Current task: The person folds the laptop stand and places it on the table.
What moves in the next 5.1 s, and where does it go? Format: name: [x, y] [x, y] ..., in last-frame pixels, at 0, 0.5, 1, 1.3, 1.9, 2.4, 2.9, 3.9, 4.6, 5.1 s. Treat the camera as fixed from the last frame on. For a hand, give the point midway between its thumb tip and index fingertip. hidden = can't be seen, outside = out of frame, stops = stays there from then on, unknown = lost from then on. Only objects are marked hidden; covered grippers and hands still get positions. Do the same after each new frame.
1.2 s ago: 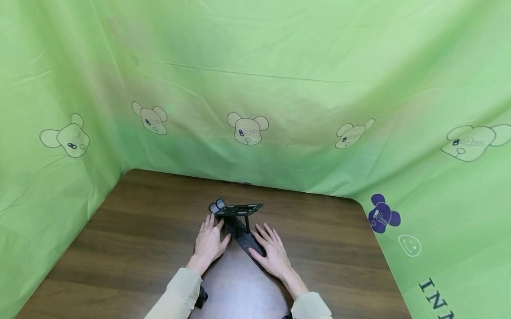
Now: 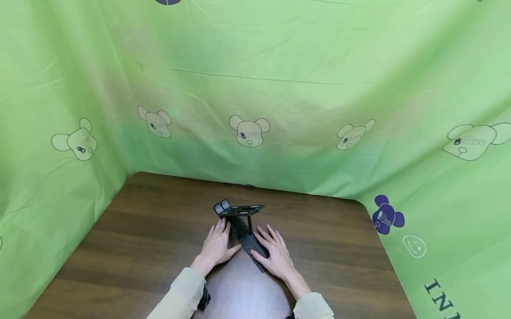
right hand: [266, 242] [265, 244] [264, 245] [264, 245] [263, 248] [261, 249] stops

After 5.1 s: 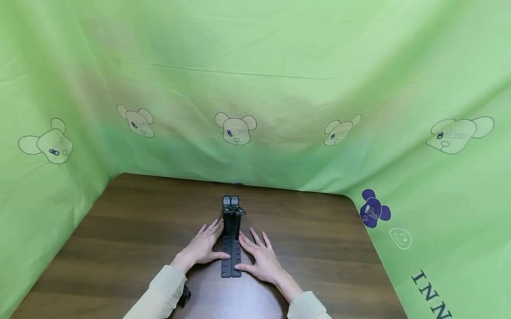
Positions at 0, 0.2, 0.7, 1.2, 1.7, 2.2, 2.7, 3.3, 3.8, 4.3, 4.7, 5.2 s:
right hand: [250, 251] [250, 251] [250, 251] [257, 235] [254, 232] [256, 222] [257, 211] [257, 207] [257, 195] [258, 190] [257, 184] [257, 179]

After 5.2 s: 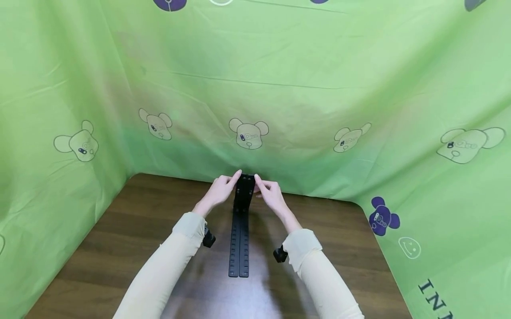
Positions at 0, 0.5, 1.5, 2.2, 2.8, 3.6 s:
black folding laptop stand: [240, 225] [240, 226] [241, 226] [241, 228] [240, 233] [240, 236]
left hand: [253, 181] [253, 179] [253, 195] [252, 201] [249, 213] [248, 223]
right hand: [267, 182] [268, 183] [263, 195] [263, 201] [265, 213] [263, 224]

